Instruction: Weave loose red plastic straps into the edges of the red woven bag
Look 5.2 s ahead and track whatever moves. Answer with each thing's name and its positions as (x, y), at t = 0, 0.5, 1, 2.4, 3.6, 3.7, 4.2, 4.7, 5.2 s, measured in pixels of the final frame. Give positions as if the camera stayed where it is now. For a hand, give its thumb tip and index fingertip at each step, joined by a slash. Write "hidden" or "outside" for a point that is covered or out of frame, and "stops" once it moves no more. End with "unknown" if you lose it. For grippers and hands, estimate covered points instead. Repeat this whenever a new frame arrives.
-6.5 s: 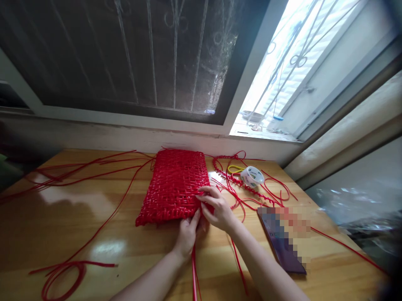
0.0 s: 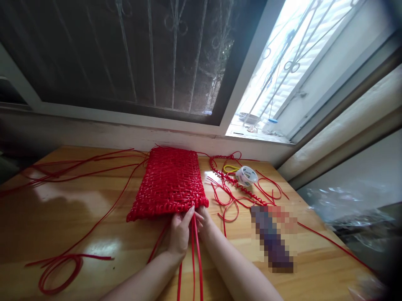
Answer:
red woven bag: (171, 183) (171, 184) (171, 184) (172, 182) (169, 184) (169, 184) (170, 183) (172, 179) (203, 172)
long red plastic strap: (198, 247) (203, 243) (202, 241) (207, 244) (214, 243) (214, 243) (216, 247) (162, 256) (174, 265)
long red plastic strap: (180, 276) (180, 276) (180, 276) (180, 276) (180, 276) (180, 276) (180, 276) (184, 275) outside
left hand: (194, 208)/(201, 216) (184, 196)/(173, 187) (183, 198)/(172, 187) (184, 197)/(175, 188) (186, 197)/(187, 190) (186, 197)/(187, 190) (206, 207)/(205, 211) (195, 199)/(204, 204) (194, 211)/(199, 224)

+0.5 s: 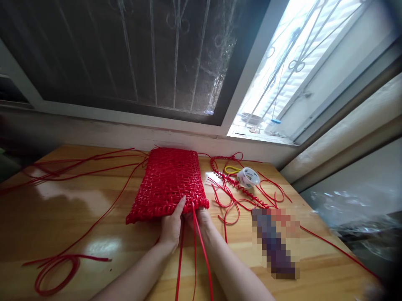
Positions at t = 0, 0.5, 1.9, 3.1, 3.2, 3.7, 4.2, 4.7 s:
red woven bag: (170, 185) (171, 185) (172, 184) (169, 185) (168, 185) (170, 184) (172, 180) (203, 174)
long red plastic strap: (202, 247) (201, 245) (207, 248) (213, 248) (213, 248) (215, 252) (159, 261) (171, 271)
long red plastic strap: (180, 268) (180, 268) (180, 268) (180, 268) (180, 268) (180, 268) (180, 283) outside
left hand: (183, 198)/(173, 189) (183, 200)/(171, 189) (183, 199)/(174, 189) (186, 198)/(187, 192) (185, 199)/(187, 192) (205, 210)/(205, 214) (195, 201)/(204, 207) (193, 214)/(198, 228)

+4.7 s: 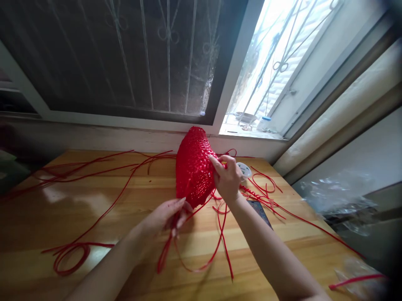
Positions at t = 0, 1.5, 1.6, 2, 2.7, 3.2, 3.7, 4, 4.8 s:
red woven bag: (195, 167) (204, 175) (205, 175) (204, 175) (203, 173) (203, 172) (201, 172) (201, 172) (200, 177)
long red plastic strap: (167, 244) (173, 210) (165, 231) (172, 231) stops
long red plastic strap: (201, 268) (168, 206) (176, 219) (176, 219) (177, 215) (178, 214) (190, 214) (190, 215) (194, 224)
left hand: (185, 200)/(190, 211) (179, 206)/(180, 211) (181, 203)/(180, 203) (189, 187)/(194, 185) (190, 185)/(193, 185) (186, 188)/(188, 187) (187, 184)/(191, 182) (187, 194)/(187, 186) unknown
right hand: (215, 166)/(210, 156) (233, 198)/(227, 183) (234, 199)/(228, 183) (223, 197)/(224, 182) (199, 179)/(196, 178) (196, 177)/(197, 177) (197, 178)/(196, 176) (205, 185)/(203, 176) (216, 197)/(205, 185)

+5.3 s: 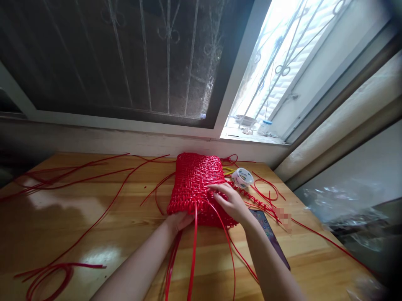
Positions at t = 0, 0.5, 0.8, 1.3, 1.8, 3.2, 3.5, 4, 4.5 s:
long red plastic strap: (195, 242) (198, 243) (194, 243) (189, 241) (187, 239) (200, 245) (174, 241) (185, 242) (185, 242)
left hand: (193, 202)/(191, 199) (183, 209)/(183, 209) (186, 198)/(188, 195) (187, 200)/(189, 196) (186, 201)/(188, 197) (191, 205)/(191, 203) stops
right hand: (215, 195)/(206, 187) (198, 183)/(200, 185) (198, 183)/(200, 185) (203, 176)/(204, 179) (206, 172)/(208, 176) (208, 186)/(202, 186) (206, 182)/(201, 184) (207, 178)/(206, 181) (209, 176)/(207, 178)

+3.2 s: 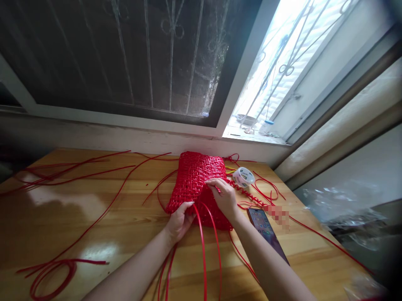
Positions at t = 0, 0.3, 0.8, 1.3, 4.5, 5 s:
long red plastic strap: (203, 242) (177, 239) (187, 240) (188, 239) (235, 247) (214, 241)
right hand: (211, 185)/(206, 185) (209, 181)/(203, 182) (209, 176)/(209, 180) (212, 175)/(210, 177) outside/(293, 267) (212, 202)/(206, 195)

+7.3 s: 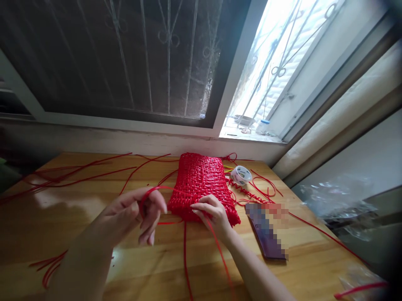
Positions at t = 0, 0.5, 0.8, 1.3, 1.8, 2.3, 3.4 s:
long red plastic strap: (160, 189) (193, 243) (204, 246) (217, 244) (224, 243) (213, 244) (223, 235)
right hand: (197, 211)/(192, 208) (205, 201)/(201, 200) (205, 202)/(201, 202) (208, 204)/(206, 199) (204, 216)/(202, 204) (210, 208)/(198, 193) (214, 186)/(209, 184)

